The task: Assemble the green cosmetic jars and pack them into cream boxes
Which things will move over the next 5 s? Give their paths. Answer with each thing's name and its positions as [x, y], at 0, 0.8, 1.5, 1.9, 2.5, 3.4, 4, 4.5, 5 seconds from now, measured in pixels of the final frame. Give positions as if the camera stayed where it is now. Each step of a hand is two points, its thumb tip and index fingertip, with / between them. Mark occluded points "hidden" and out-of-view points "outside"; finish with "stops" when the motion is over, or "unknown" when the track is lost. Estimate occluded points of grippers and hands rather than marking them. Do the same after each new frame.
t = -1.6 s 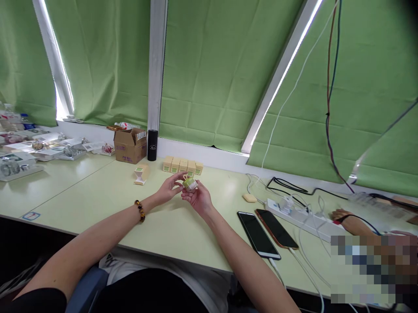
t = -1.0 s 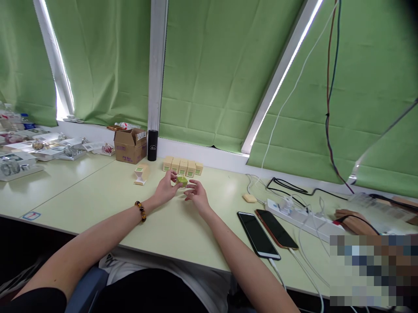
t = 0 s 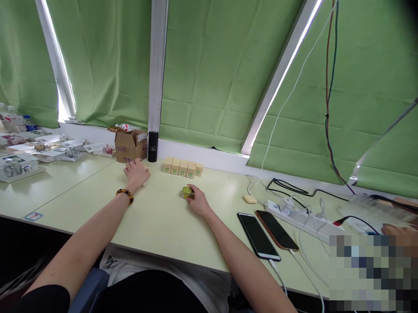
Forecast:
small cream box: [146, 170] [187, 164] [187, 177] [181, 184] [185, 190] [186, 180] stops
left hand: [148, 169]/[141, 162] [182, 175]/[180, 163] [183, 185]/[182, 172] [178, 189]/[179, 182] [174, 194]/[181, 195] [179, 187]/[181, 180] [181, 191]/[184, 180] stops
right hand: [188, 199]/[186, 186] [189, 183]/[193, 178] [190, 184]/[194, 178] [189, 194]/[186, 183] [194, 200]/[192, 198] [193, 191]/[189, 185] stops

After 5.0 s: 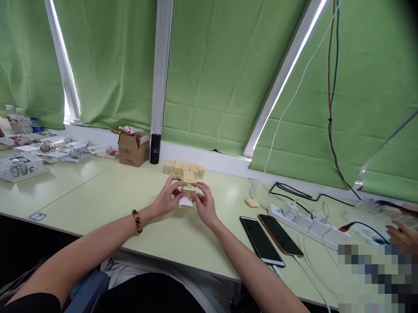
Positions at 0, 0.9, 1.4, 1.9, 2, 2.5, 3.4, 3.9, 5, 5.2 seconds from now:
small cream box: [187, 185] [188, 188] [187, 186] [187, 185] [187, 185] [187, 185] [188, 182] [190, 176] [174, 192] [174, 192]

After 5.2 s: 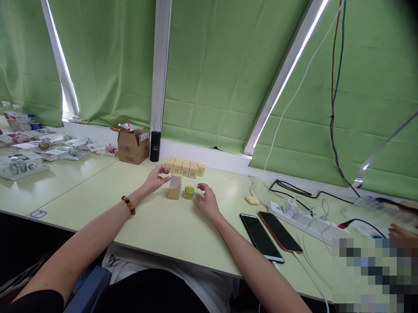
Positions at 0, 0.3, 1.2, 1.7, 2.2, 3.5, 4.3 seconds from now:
green cosmetic jar: [189, 192] [188, 192] [200, 175] [190, 182] [186, 189] [184, 193] [185, 193]
small cream box: [174, 190] [174, 190] [180, 195] [182, 198] stops
left hand: [171, 178]/[168, 174] [175, 180]/[175, 181] [179, 186]/[181, 181] [181, 187]/[184, 182] [181, 189]/[183, 183] [182, 188]/[184, 183] [182, 189]/[181, 185]
right hand: [199, 195]/[198, 186] [193, 195]/[194, 186] [201, 180]/[205, 172] [190, 188]/[191, 179] [188, 196]/[187, 188] [185, 190]/[183, 191] [189, 189]/[194, 186]

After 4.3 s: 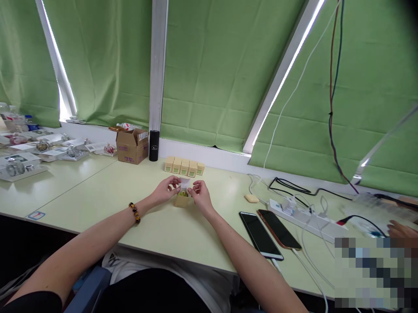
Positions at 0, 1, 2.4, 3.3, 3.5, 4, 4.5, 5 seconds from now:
small cream box: [182, 198] [182, 198] [182, 200] [184, 194] [186, 194] [186, 193] [187, 193] [196, 182]
left hand: [182, 188]/[180, 184] [180, 191]/[180, 187] [176, 194]/[179, 196] [170, 191]/[175, 194] [170, 192]/[174, 195] [172, 193]/[178, 194] [172, 192]/[176, 194] [170, 187]/[171, 190]
right hand: [189, 188]/[194, 185] [189, 192]/[188, 188] [188, 198]/[187, 198] [196, 194]/[197, 189] [199, 196]/[200, 193] [197, 194]/[199, 197] [192, 203]/[193, 187] [196, 189]/[199, 180]

